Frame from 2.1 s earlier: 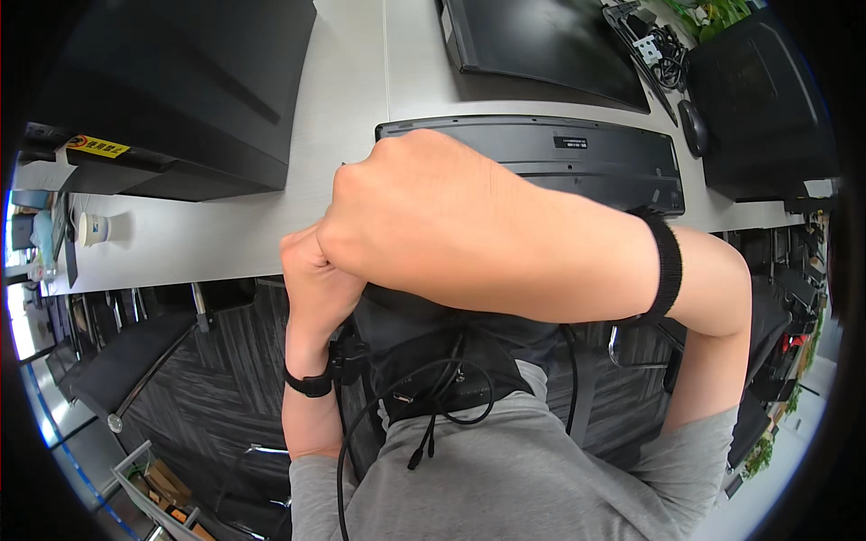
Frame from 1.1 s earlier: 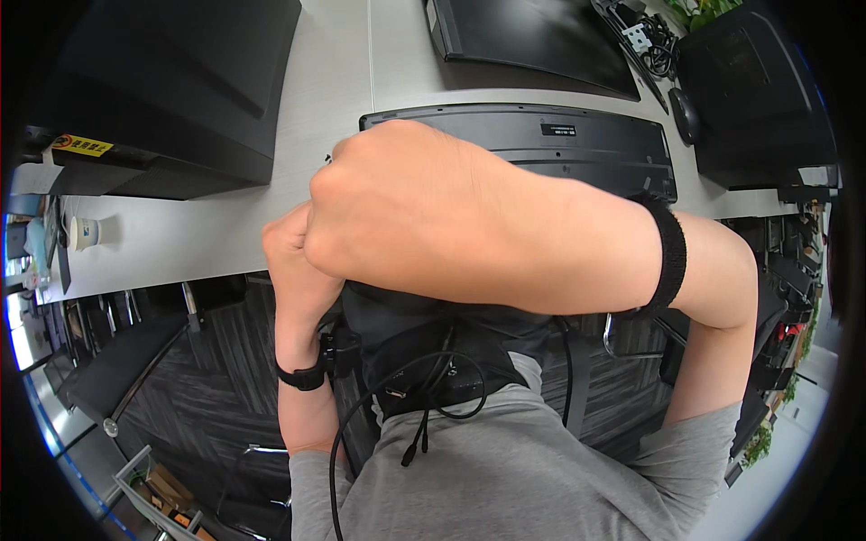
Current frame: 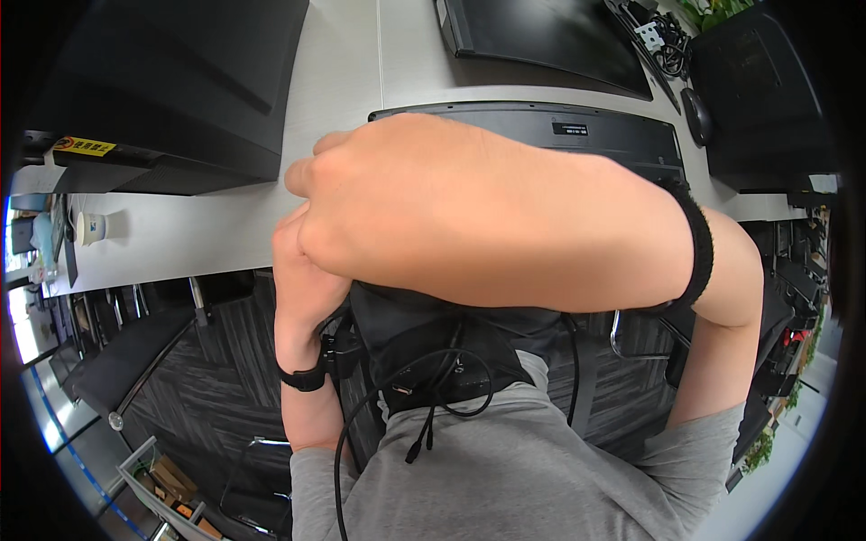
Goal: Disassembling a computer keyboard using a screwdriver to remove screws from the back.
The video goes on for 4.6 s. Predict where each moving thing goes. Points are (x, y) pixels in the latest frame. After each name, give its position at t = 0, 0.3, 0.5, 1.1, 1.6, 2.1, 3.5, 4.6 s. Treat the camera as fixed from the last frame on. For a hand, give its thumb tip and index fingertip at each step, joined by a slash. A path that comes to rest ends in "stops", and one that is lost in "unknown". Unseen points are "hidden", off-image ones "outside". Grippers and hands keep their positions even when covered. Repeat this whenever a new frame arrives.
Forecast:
small black-handled screwdriver: hidden hidden hidden hidden hidden (383, 219) (504, 118) hidden
left hand: (361, 224)/(353, 211) (365, 217)/(350, 203) (369, 228)/(353, 212) (389, 237)/(374, 211) (402, 235)/(381, 205) (405, 235)/(384, 205) (391, 176)/(364, 148) (399, 178)/(390, 159)
right hand: (402, 223)/(397, 224) (406, 231)/(396, 229) (409, 236)/(398, 231) (405, 244)/(383, 232) (411, 223)/(396, 206) (415, 220)/(411, 207) (493, 129)/(507, 112) (398, 103)/(396, 97)

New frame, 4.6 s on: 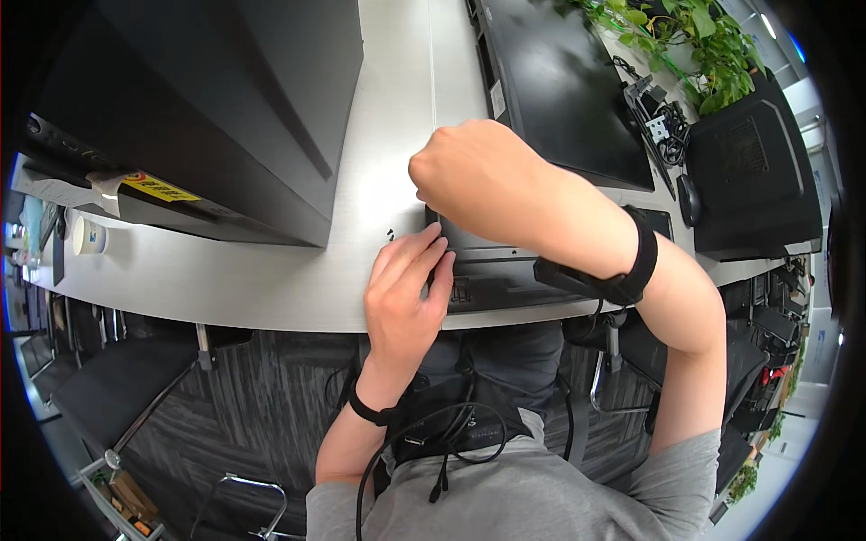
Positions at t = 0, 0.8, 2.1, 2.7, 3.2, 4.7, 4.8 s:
left hand: (444, 259)/(440, 242) (433, 236)/(415, 205) (427, 188)/(428, 173) (428, 189)/(424, 175) (427, 191)/(424, 176) (420, 198)/(415, 187) (419, 200)/(415, 189)
right hand: (456, 192)/(458, 188) (431, 199)/(422, 172) (452, 171)/(460, 169) (447, 174)/(451, 172) (443, 187)/(443, 182) (426, 192)/(427, 182) (418, 193)/(421, 183)

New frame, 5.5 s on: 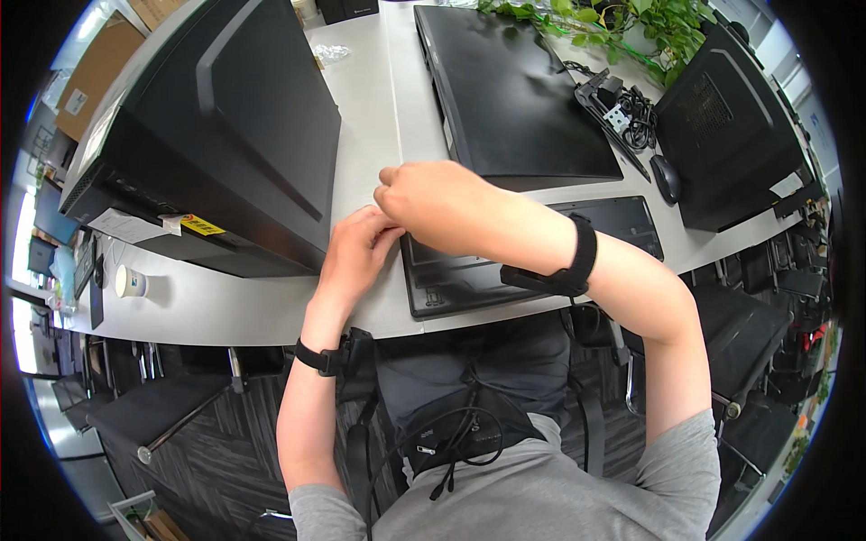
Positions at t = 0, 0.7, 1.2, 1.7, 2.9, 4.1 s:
small black-handled screwdriver: hidden (545, 155) (585, 173) (654, 175) (653, 184) (653, 186)
left hand: (396, 229)/(397, 221) (357, 253)/(358, 243) (467, 292)/(466, 274) (499, 303)/(507, 273) (497, 301)/(502, 273) (492, 303)/(494, 274)
right hand: (408, 216)/(401, 208) (538, 161)/(543, 156) (576, 178)/(582, 172) (649, 179)/(653, 174) (647, 185)/(657, 185) (647, 193)/(651, 191)

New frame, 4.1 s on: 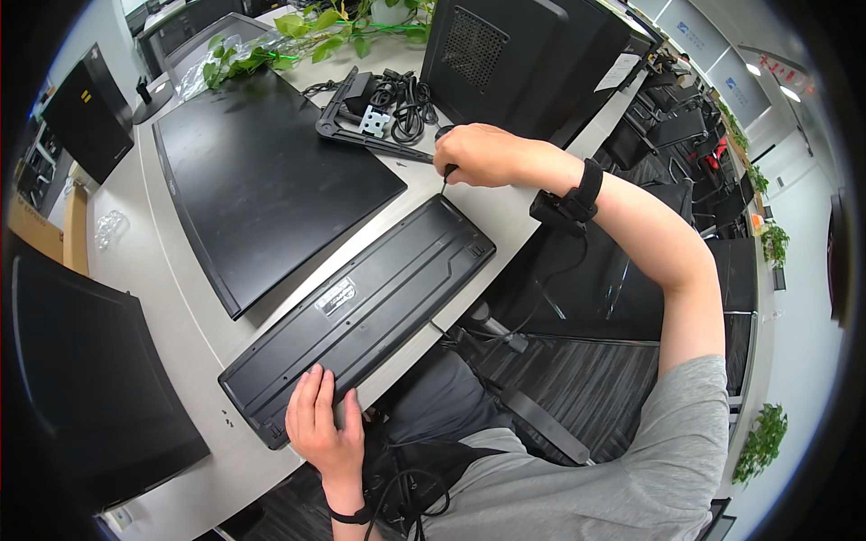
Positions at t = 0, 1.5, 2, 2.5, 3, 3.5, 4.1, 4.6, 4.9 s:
left hand: (346, 395)/(327, 375) (345, 394)/(327, 373) (355, 394)/(334, 369) (414, 245)/(398, 223) (427, 203)/(421, 192) (429, 197)/(422, 188) stops

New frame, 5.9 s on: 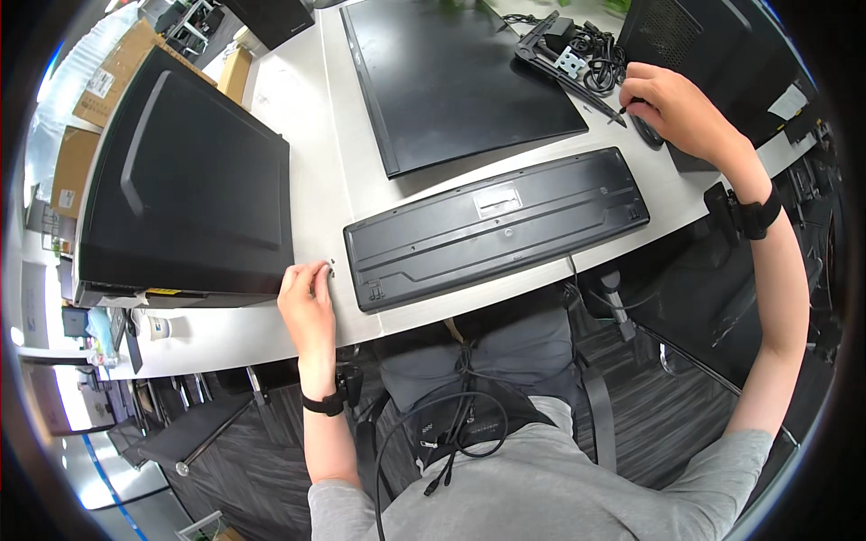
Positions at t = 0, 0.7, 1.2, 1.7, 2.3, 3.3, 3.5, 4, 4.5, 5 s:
small black-handled screwdriver: (626, 107) (678, 209) (669, 208) (651, 217) (653, 216) (655, 216) (661, 212) stops
left hand: (322, 271)/(321, 267) (488, 283)/(492, 263) (596, 254)/(604, 221) (597, 248)/(605, 218) (601, 248)/(606, 218) stops
right hand: (635, 108)/(635, 103) (674, 214)/(680, 207) (668, 214)/(674, 209) (657, 220)/(670, 215) (662, 225)/(667, 219) (660, 215)/(683, 219) (656, 221)/(670, 209) (661, 217)/(677, 210) (653, 220)/(670, 208) (652, 212)/(669, 208)

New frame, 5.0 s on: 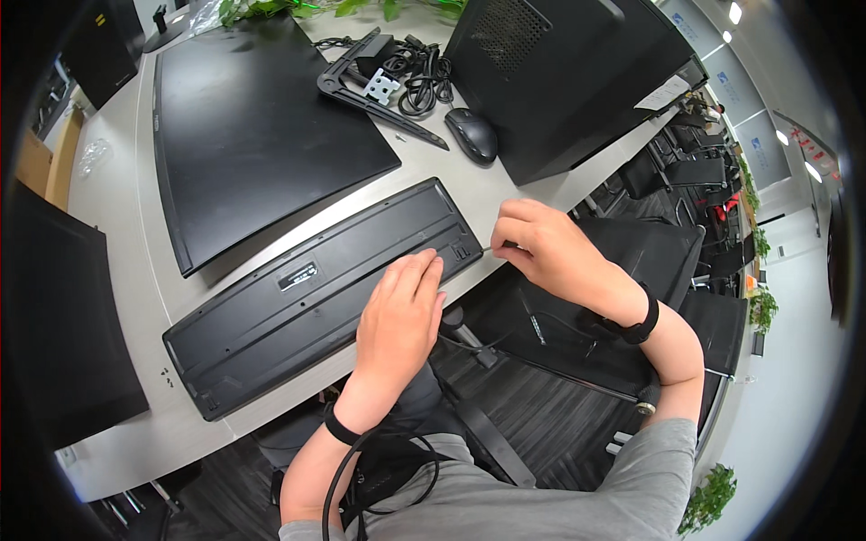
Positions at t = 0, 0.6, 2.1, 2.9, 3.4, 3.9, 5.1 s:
small black-handled screwdriver: (502, 245) (493, 245) hidden (487, 244) (501, 210) (498, 191) (490, 185)
left hand: (439, 296)/(438, 263) (439, 295)/(438, 263) (469, 267)/(468, 232) (465, 264)/(463, 235) (474, 273)/(476, 242) (426, 358)/(426, 327) (218, 423)/(191, 389)
right hand: (486, 249)/(507, 238) (521, 250)/(532, 243) (507, 248)/(510, 237) (496, 245)/(501, 242) (507, 216)/(502, 200) (504, 201)/(507, 189) (468, 208)/(478, 211)

